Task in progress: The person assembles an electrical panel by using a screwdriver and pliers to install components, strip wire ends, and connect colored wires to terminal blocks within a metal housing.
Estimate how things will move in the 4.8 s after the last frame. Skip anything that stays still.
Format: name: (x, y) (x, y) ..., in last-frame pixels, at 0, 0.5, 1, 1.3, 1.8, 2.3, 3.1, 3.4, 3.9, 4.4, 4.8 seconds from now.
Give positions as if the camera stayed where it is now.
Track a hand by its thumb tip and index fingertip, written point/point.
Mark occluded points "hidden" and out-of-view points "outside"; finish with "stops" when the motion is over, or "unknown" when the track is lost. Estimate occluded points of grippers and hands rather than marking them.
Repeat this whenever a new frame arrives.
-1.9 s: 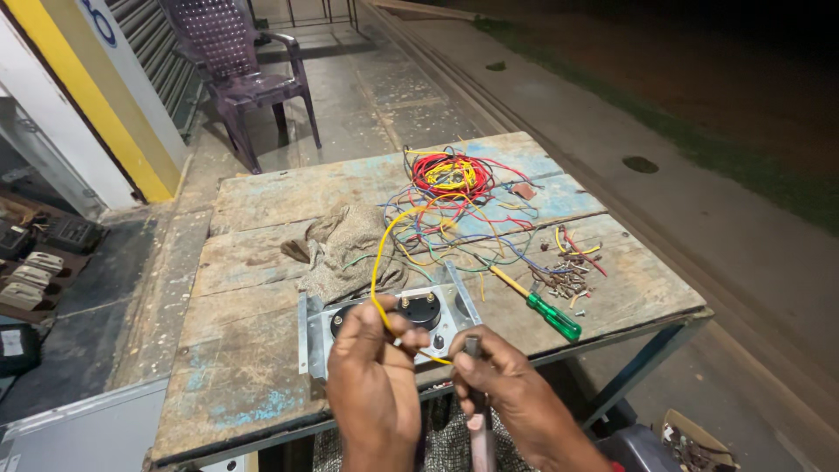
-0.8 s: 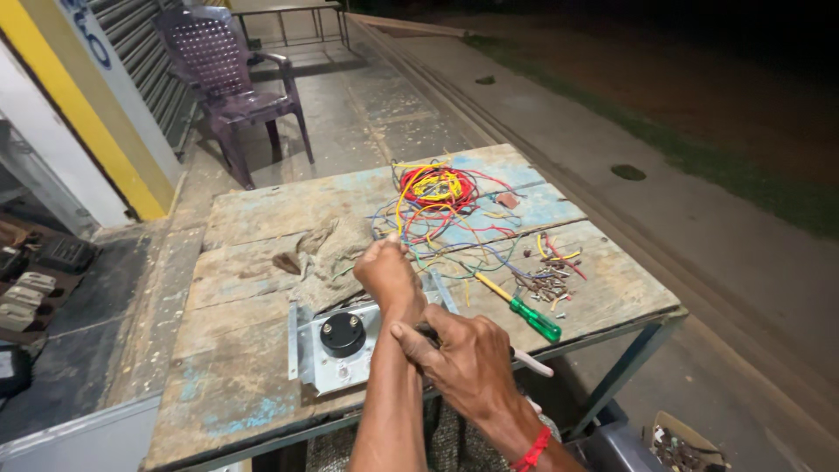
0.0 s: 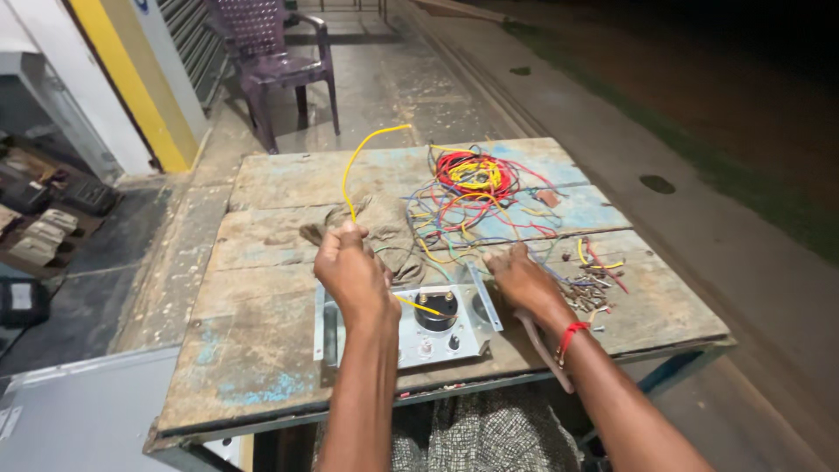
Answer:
short yellow wire: (351, 212) (332, 225) (305, 261) (335, 314) (332, 333) (329, 338) (325, 343) (321, 346) (316, 348) (321, 350) (325, 347)
pink-handled pliers: (527, 323) (483, 335) stops
left hand: (347, 223)/(361, 235) (331, 236)/(343, 247) (315, 277)/(309, 273) (405, 365)/(411, 348) (408, 377)/(412, 370) (406, 399)/(417, 383) (400, 400)/(416, 388) (400, 405)/(414, 387) (391, 401)/(409, 389) (399, 401)/(415, 383) (403, 400)/(417, 387)
right hand: (486, 255)/(513, 252) (473, 289)/(475, 263) (431, 368)/(431, 358) (435, 365)/(430, 354) (445, 383)/(446, 357) (463, 372)/(451, 395) (475, 369)/(445, 405) (442, 398)/(457, 358) (456, 399)/(461, 364) (471, 371)/(452, 401) (444, 386)/(451, 378)

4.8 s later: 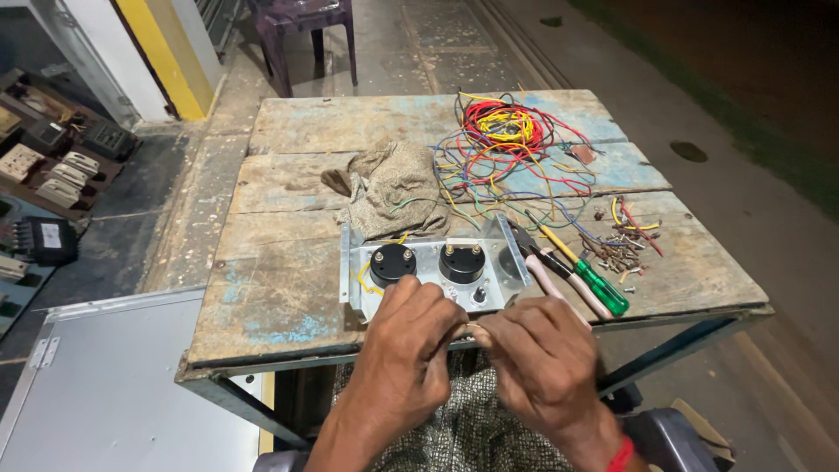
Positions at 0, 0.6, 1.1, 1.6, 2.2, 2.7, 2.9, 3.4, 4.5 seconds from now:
short yellow wire: (363, 279) (372, 275) (371, 271) (371, 271) (373, 273) (362, 285) (361, 283) (359, 279) (421, 193)
pink-handled pliers: (547, 269) (553, 265) (547, 258) (563, 277) (527, 301) (522, 316) (521, 317) (518, 322) (493, 324)
left hand: (438, 336)/(455, 324) (432, 320)/(453, 285) (443, 290)/(455, 261) (454, 263)/(457, 251) (478, 268)/(485, 259) (467, 291)/(474, 281) (472, 305)/(476, 283) (478, 319)/(475, 291) (410, 199)/(433, 196)
right hand: (480, 325)/(489, 318) (567, 268)/(583, 258) (541, 264)/(550, 266) (554, 325)/(524, 285) (524, 358)/(518, 281) (511, 377)/(499, 347) (508, 381)/(495, 351) (503, 377)/(495, 359) (471, 286)/(465, 262)

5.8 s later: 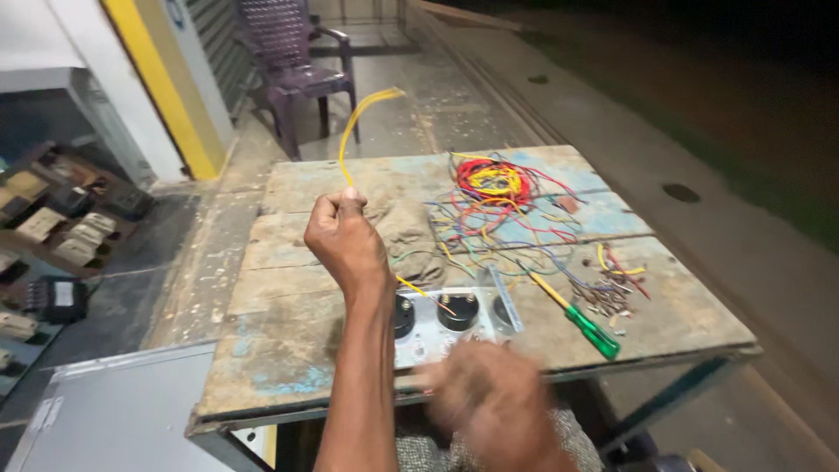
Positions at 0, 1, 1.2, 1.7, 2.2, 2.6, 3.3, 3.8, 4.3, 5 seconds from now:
short yellow wire: (347, 178) (389, 212) (389, 212) (400, 305) (410, 319) stops
pink-handled pliers: (446, 378) (549, 311) stops
left hand: (350, 195)/(362, 206) (393, 227)/(405, 242) (394, 225)/(404, 240) (473, 347)/(480, 347) (460, 376)/(479, 361) (461, 378)/(475, 369) (456, 374)/(478, 362) (456, 372)/(476, 359) stops
right hand: (461, 343)/(460, 366) (492, 345)/(500, 309) (494, 338)/(496, 324) (506, 336)/(512, 331) (519, 372)/(518, 350) (515, 368)/(509, 392) (529, 364)/(507, 374) (514, 373)/(516, 366) (514, 375)/(530, 356) (515, 377)/(527, 353)

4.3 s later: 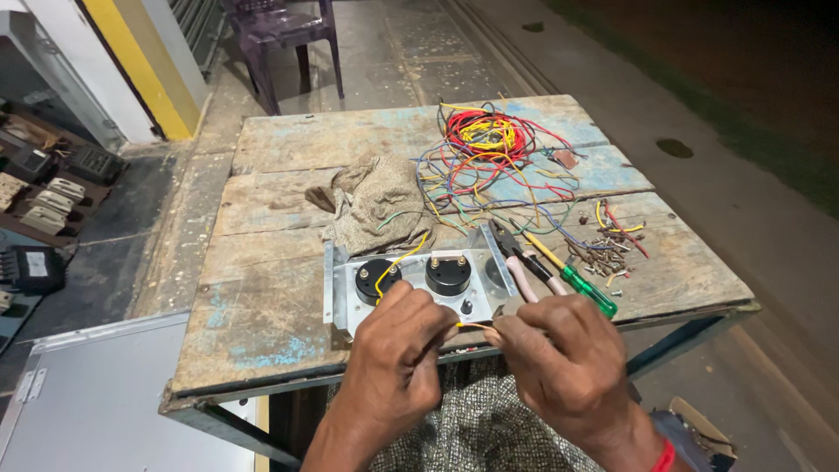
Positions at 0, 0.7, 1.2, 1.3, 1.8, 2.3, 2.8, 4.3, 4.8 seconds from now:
left hand: (430, 336)/(448, 326) (428, 340)/(446, 328) (429, 338)/(445, 325) (430, 339)/(446, 327) (427, 342)/(445, 329) (435, 351)/(452, 337) (434, 353)/(451, 343) (434, 349)/(454, 335) (436, 349)/(454, 335)
right hand: (492, 340)/(509, 320) (493, 343)/(507, 316) (491, 350)/(516, 308) (489, 340)/(508, 317) (515, 322)/(508, 309) (498, 327)/(485, 352) (495, 337)/(507, 334) (507, 322)/(484, 339) (492, 322)/(501, 323)

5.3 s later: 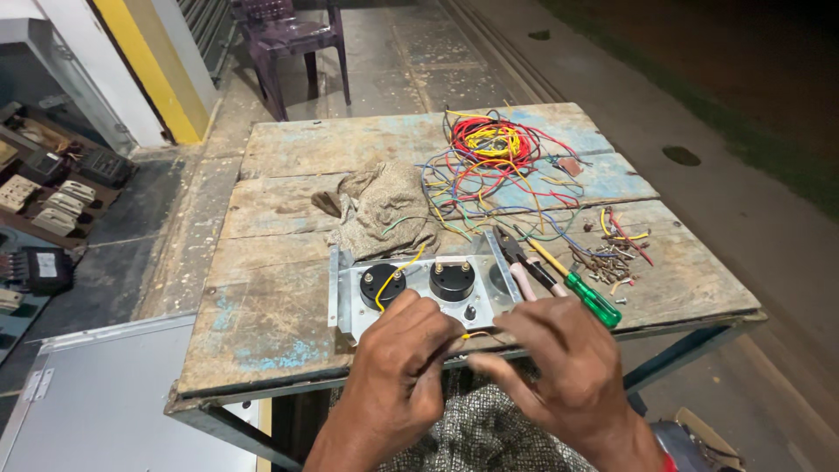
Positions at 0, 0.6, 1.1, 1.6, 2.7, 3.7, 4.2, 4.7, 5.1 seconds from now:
left hand: (439, 349)/(453, 340) (423, 356)/(446, 341) (426, 353)/(447, 339) (432, 354)/(455, 336) (457, 333)/(457, 328) (453, 337)/(454, 336) (451, 336)/(459, 337) (455, 336)/(456, 342) (458, 344)/(466, 345)
right hand: (480, 350)/(510, 319) (502, 336)/(506, 307) (493, 322)/(474, 340) (491, 335)/(480, 340) (488, 334)/(476, 337) (469, 348)/(466, 350) (474, 341)/(470, 347) (473, 345)/(472, 345) (488, 335)/(476, 357)

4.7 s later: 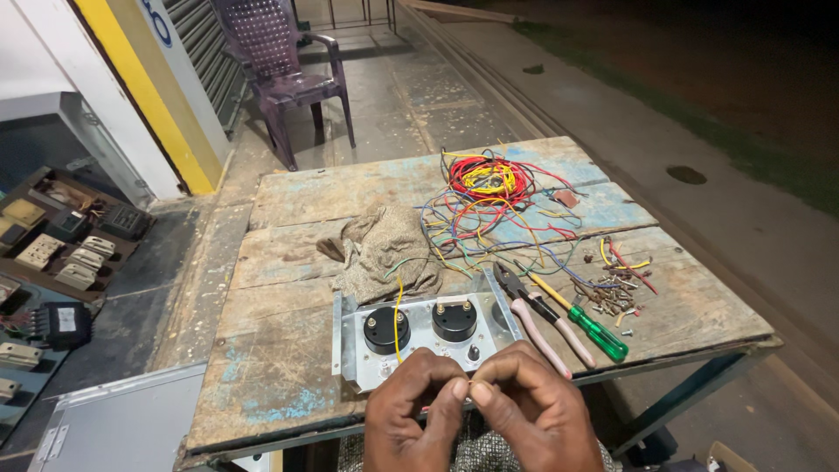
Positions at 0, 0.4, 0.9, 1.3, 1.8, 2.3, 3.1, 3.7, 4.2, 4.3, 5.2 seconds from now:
short yellow wire: (396, 338) (396, 341) (394, 343) (395, 338) (394, 338) (393, 337) (378, 345) (382, 343) (363, 346) (372, 344) (379, 348)
left hand: (460, 381)/(462, 386) (464, 389)/(471, 390) (474, 399)/(473, 395) (475, 387)/(472, 384) (482, 396)/(473, 391) (486, 406)/(473, 396) (447, 395)/(439, 390) (459, 377)/(469, 359) (453, 382)/(461, 358) (455, 383)/(458, 360) (473, 386)/(475, 347)
right hand: (479, 388)/(479, 388) (494, 378)/(484, 400) (494, 393)/(482, 419) (496, 383)/(485, 412) (497, 396)/(495, 421) (495, 399)/(489, 423) (463, 408)/(468, 398) (491, 375)/(485, 375) (492, 379)/(488, 367) (493, 380)/(489, 366) (506, 362)/(502, 371)

